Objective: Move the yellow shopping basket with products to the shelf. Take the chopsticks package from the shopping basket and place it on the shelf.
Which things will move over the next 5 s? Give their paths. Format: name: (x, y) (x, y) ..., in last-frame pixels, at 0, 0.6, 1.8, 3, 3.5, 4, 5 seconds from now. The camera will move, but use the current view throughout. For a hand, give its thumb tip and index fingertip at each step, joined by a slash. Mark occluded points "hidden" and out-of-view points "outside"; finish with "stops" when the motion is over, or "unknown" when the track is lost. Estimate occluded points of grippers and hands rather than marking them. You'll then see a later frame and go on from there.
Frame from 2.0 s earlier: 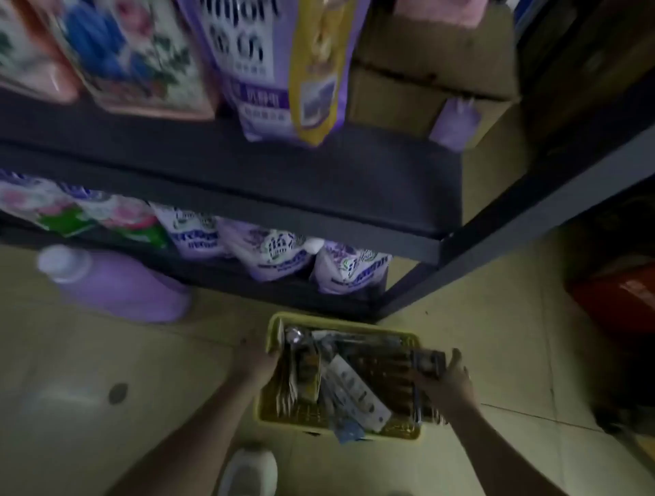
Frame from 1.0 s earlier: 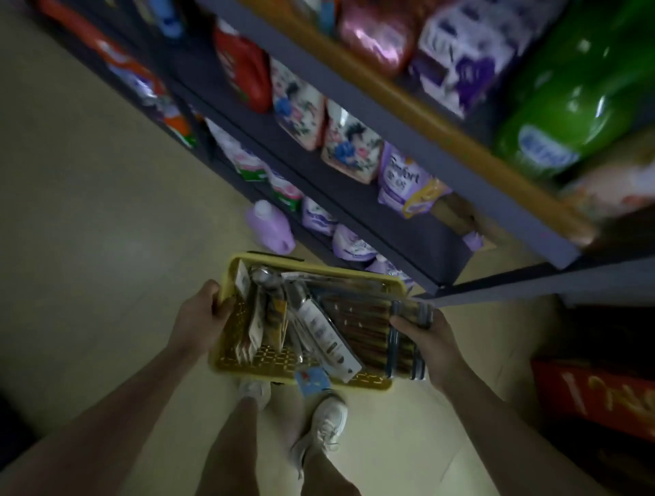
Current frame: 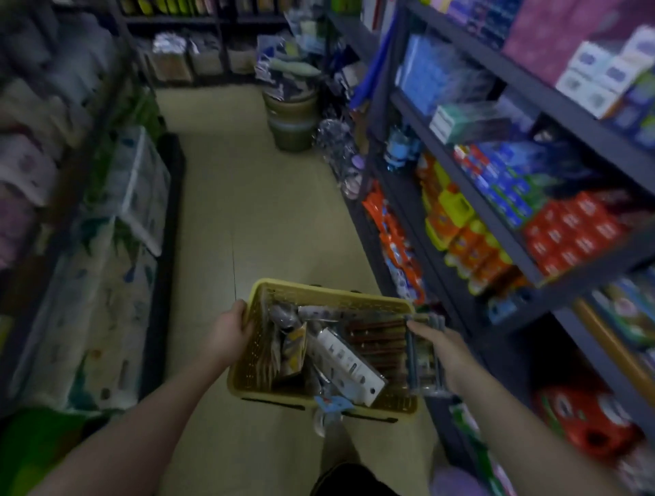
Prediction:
yellow plastic shopping basket: (323, 350) (274, 161) (280, 56) (301, 54) (299, 49) stops
pack of brown chopsticks: (387, 350) (304, 134) (295, 36) (303, 30) (300, 38) outside outside
bunch of yellow-carded spoon packs: (292, 350) (250, 153) (265, 43) (296, 40) (299, 46) stops
bunch of clear utensil packs with blue tags: (330, 397) (275, 154) (271, 33) hidden hidden hidden hidden
left hand: (253, 319)/(251, 313) (222, 127)/(219, 128) (251, 13)/(250, 13) (288, 17)/(291, 19) (285, 16)/(289, 20) (290, 2)/(282, 5) outside
right hand: (406, 319)/(415, 320) (307, 98)/(319, 118) (302, 15)/(304, 28) (299, 22)/(306, 29) (301, 29)/(312, 34) outside (300, 9)/(300, 8)

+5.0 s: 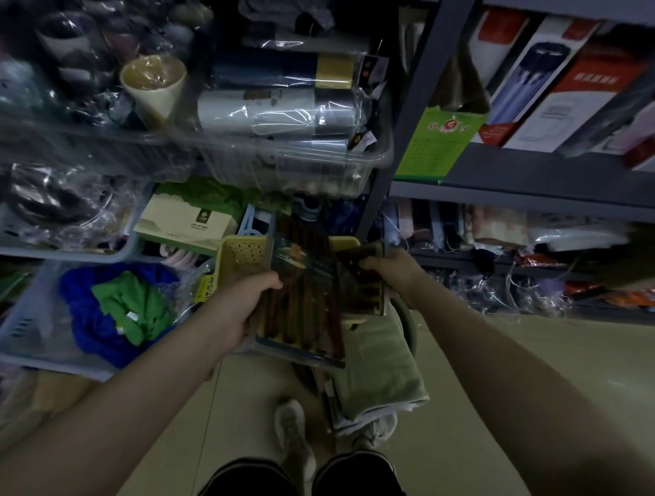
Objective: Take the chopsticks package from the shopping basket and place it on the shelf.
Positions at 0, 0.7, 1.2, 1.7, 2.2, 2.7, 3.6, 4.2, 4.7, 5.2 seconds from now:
pack of brown chopsticks: (302, 291) outside hidden hidden outside outside hidden hidden hidden hidden
pack of brown chopsticks: (358, 278) (632, 287) outside outside outside hidden hidden hidden hidden hidden
pack of brown chopsticks: hidden (362, 277) (362, 277) (362, 277) (362, 277) (362, 277) (362, 277) (354, 277) (358, 252) (267, 275)
left hand: (286, 281)/(288, 284) (497, 308)/(508, 301) outside outside outside outside outside/(585, 468) (292, 374)/(296, 358) (296, 308)/(305, 318) (239, 261)/(255, 268)
right hand: (361, 264)/(361, 264) outside outside outside outside outside (593, 386)/(622, 408) (362, 260)/(362, 265) (380, 233)/(383, 241) (314, 313)/(301, 299)

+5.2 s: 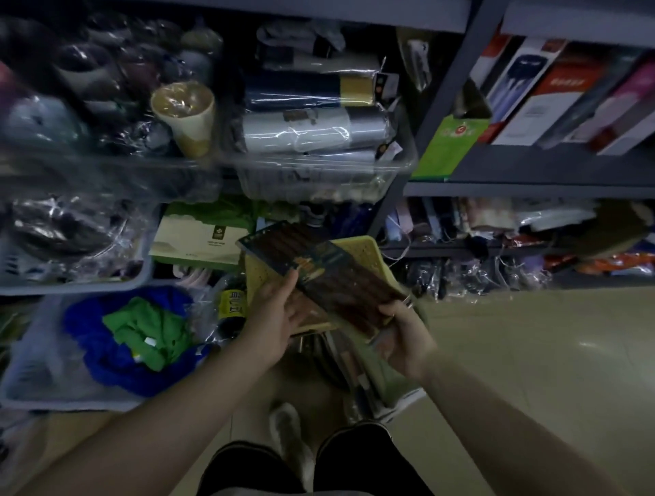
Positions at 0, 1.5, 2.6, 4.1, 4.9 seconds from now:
pack of brown chopsticks: (323, 280) (243, 319) outside outside outside
bunch of yellow-carded spoon packs: hidden (305, 301) outside outside outside
left hand: (294, 271)/(303, 276) (235, 307)/(222, 282) outside outside outside
right hand: (374, 309)/(353, 299) (318, 311)/(323, 296) outside outside outside

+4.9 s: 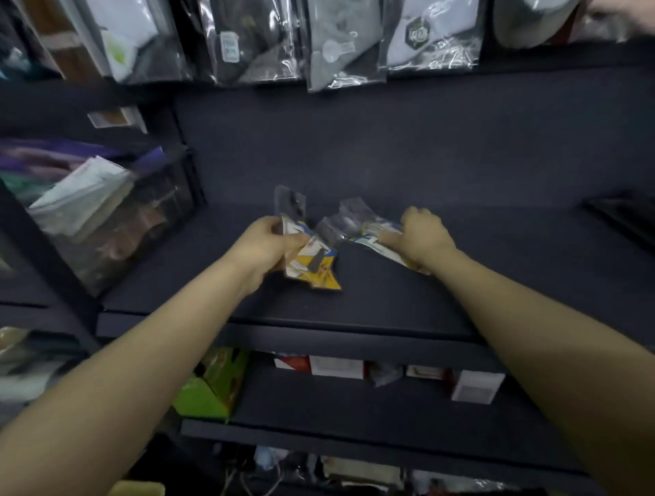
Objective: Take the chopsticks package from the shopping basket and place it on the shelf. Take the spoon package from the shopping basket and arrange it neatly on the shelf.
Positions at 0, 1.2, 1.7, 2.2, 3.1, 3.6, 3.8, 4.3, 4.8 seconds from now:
yellow plastic shopping basket: (136, 489) (136, 489) outside outside outside stops
left hand: (305, 238)/(305, 232) outside unknown
right hand: (380, 234)/(407, 224) outside unknown

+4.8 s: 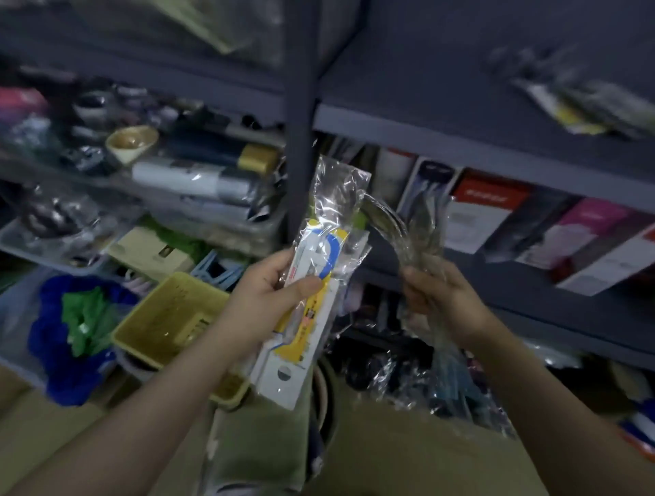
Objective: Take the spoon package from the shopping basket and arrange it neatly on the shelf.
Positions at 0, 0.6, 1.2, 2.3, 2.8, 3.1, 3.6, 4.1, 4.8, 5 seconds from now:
bunch of white-backed spoon packs: (309, 286) (591, 132) (529, 89) (551, 98) stops
bunch of clear utensil packs with blue tags: (430, 297) outside (616, 121) (603, 76) stops
spoon pack with yellow card: hidden hidden hidden (633, 24) (468, 64) (397, 73) (379, 50) (376, 41) (384, 39) (385, 41)
spoon pack with yellow card: hidden hidden hidden hidden (571, 73) (581, 43) (418, 52) (410, 35) (448, 15) (444, 28)
left hand: (326, 280)/(333, 267) (602, 100)/outside (541, 58)/(554, 50) outside (490, 54)/(488, 48) (414, 61)/(404, 60) (399, 28)/(391, 33) (408, 69)/(400, 45) (466, 46)/(432, 21) (529, 41)/(509, 41)
right hand: (392, 275)/(412, 284) outside (594, 73)/(609, 70) outside (544, 44)/(576, 43) outside (442, 10)/(440, 13) (426, 22)/(427, 26) (540, 89)/(517, 66) (530, 53)/(546, 48)

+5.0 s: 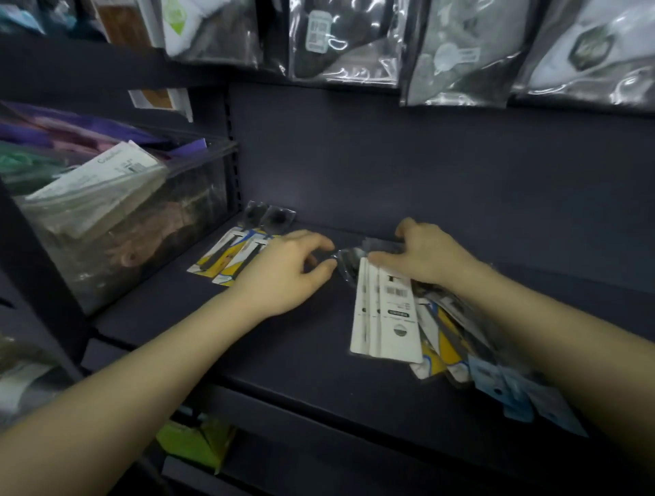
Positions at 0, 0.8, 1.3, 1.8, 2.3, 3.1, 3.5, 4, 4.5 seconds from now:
spoon pack with yellow card: (251, 251) (251, 251) (241, 236) (235, 247) (239, 248) (244, 251) (238, 248) (244, 242) (240, 240)
spoon pack with yellow card: hidden (296, 258) (276, 249) (272, 254) (258, 250) (290, 270) (290, 270) (273, 257) (263, 252)
left hand: (337, 261)/(334, 250) (306, 257)/(303, 269) (248, 268)/(250, 252) (227, 265)/(241, 248) (236, 273)/(241, 253) (228, 267)/(242, 253) (213, 257)/(230, 248) (238, 259)/(251, 248) (251, 276)/(259, 247)
right hand: (368, 254)/(397, 240) (306, 211)/(308, 215) (305, 227)/(303, 226) (288, 228)/(311, 213) (229, 289)/(254, 249) (291, 219)/(292, 222) (297, 208)/(296, 213) (307, 216)/(306, 216) (324, 221)/(319, 220)

